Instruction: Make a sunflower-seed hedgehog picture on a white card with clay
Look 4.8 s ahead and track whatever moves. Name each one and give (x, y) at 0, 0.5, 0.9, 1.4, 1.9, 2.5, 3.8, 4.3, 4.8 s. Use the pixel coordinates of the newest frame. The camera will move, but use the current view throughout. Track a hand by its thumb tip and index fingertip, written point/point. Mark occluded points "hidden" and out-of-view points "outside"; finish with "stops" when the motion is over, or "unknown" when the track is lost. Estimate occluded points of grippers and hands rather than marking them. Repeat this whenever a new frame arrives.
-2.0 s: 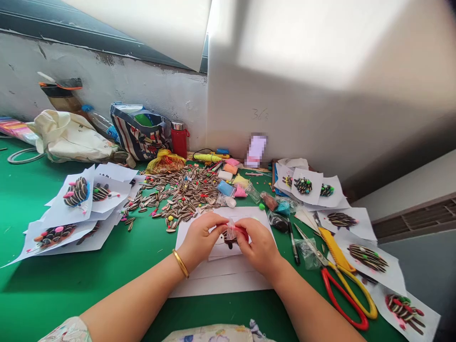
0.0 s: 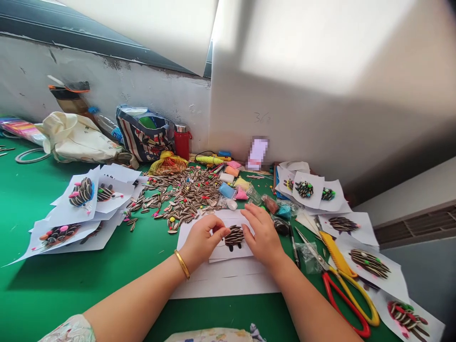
left hand: (227, 228)/(224, 232) (227, 227)/(227, 226) (225, 226)/(229, 223) (227, 225)/(223, 231) (226, 226)/(228, 227) (226, 226)/(231, 225) (228, 230)/(230, 226) (224, 224)/(228, 218) (230, 232)/(231, 216)
right hand: (246, 225)/(240, 211) (244, 226)/(238, 213) (244, 227)/(237, 214) (243, 229)/(235, 217) (241, 232)/(233, 220) (239, 234)/(231, 221) (240, 235)/(231, 221) (242, 233)/(233, 219) (236, 234)/(231, 226)

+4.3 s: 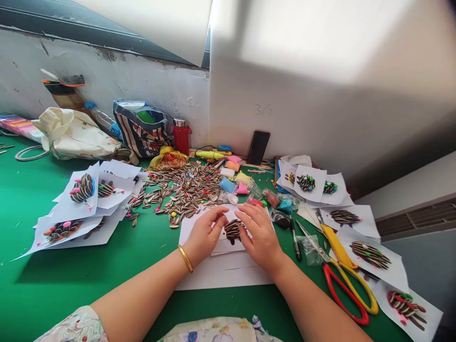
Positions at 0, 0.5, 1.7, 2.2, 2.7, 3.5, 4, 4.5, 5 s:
bright green clay ball: (264, 202) (264, 202) (264, 202) (264, 202) (264, 202) (266, 200) (233, 223) (237, 229) (237, 233)
left hand: (225, 218)/(229, 212) (231, 226)/(232, 210) (224, 227)/(227, 227) (223, 227)/(226, 229) (223, 226)/(226, 230) (224, 222)/(226, 224) (232, 223)/(232, 224) (233, 228)/(231, 234) (235, 227)/(226, 238)
right hand: (243, 226)/(234, 213) (237, 228)/(232, 220) (235, 224)/(231, 223) (236, 224)/(232, 222) (237, 222)/(233, 222) (269, 203)/(267, 198) (237, 229)/(233, 221) (235, 231)/(231, 229) (234, 234)/(230, 232)

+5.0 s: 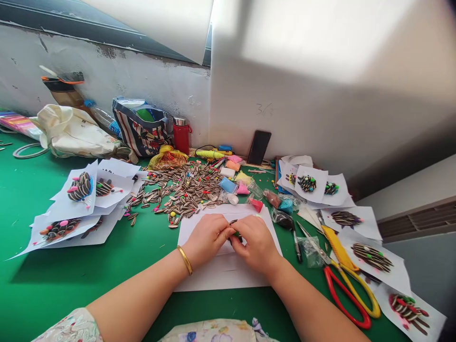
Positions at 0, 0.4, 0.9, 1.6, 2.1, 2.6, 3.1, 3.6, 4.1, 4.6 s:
bright green clay ball: (237, 234) (238, 233) (239, 232) (248, 210) stops
left hand: (235, 228)/(226, 239) (235, 232)/(232, 237) (232, 230)/(233, 232) (228, 220)/(229, 223) (230, 222)/(225, 229) (231, 224)/(227, 225) (232, 223)/(231, 232) (234, 228)/(233, 235) (230, 236)/(230, 237) (228, 234)/(230, 237)
right hand: (233, 235)/(230, 233) (236, 236)/(232, 234) (238, 233)/(235, 232) (252, 214)/(247, 205) (254, 215)/(246, 208) (250, 219)/(243, 213) (245, 225)/(237, 219) (240, 227)/(237, 227) (238, 236)/(236, 235) (238, 236)/(235, 234)

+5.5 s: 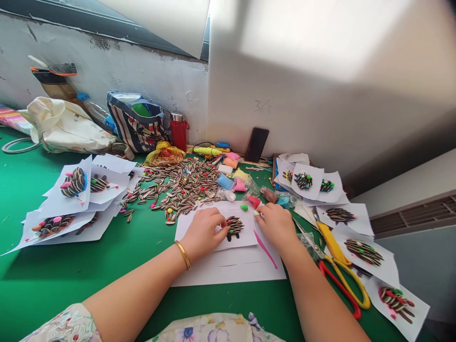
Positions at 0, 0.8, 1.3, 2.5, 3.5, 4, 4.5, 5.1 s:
pale green clay ball: (256, 214) (234, 223) (234, 227) (238, 229) (258, 210) (258, 210) hidden hidden
left hand: (227, 227)/(225, 231) (232, 226)/(232, 223) (231, 225)/(228, 231) (230, 227)/(229, 232) (227, 222)/(228, 222) (224, 218)/(229, 217) (228, 222)/(222, 232) (230, 223)/(231, 227)
right hand: (258, 215)/(258, 214) (239, 227)/(236, 209) (236, 229)/(232, 229) (237, 230)/(233, 232) (266, 166)/(258, 153) (266, 162)/(261, 147) (240, 217)/(232, 201) (242, 229)/(231, 219)

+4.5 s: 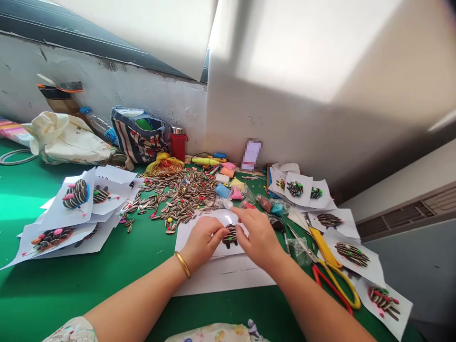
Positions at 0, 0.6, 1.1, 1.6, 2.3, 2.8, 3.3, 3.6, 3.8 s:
left hand: (228, 229)/(223, 239) (230, 230)/(231, 234) (230, 232)/(235, 231) (230, 231)/(232, 233) (229, 230)/(234, 227) (232, 233)/(230, 241) (227, 225)/(225, 233) stops
right hand: (239, 224)/(231, 209) (241, 236)/(231, 226) (241, 235)/(231, 226) (241, 235)/(231, 227) (242, 234)/(233, 223) (234, 236)/(229, 230) (249, 223)/(247, 223) (243, 229)/(239, 228) (241, 229)/(239, 229)

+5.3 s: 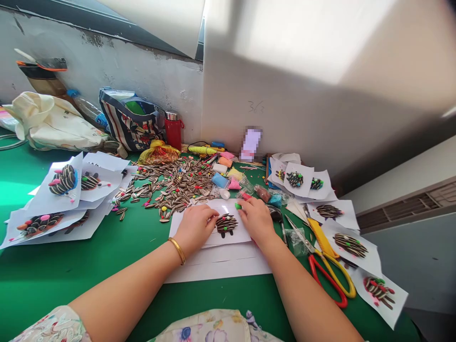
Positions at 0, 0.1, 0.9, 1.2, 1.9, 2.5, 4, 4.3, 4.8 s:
bright green clay ball: (238, 206) (239, 207) (225, 220) (228, 223) (228, 223) (228, 222) (244, 212) hidden hidden
left hand: (216, 217)/(219, 218) (215, 216)/(219, 217) (225, 221)/(221, 223) (224, 222)/(221, 227) (225, 221)/(221, 225) (222, 219)/(225, 220) stops
right hand: (241, 209)/(237, 205) (242, 209)/(239, 205) (228, 226)/(223, 220) (229, 227)/(223, 223) (229, 226)/(223, 221) (228, 225)/(220, 215) (247, 213)/(241, 207) (247, 212)/(241, 203) (242, 214)/(236, 207)

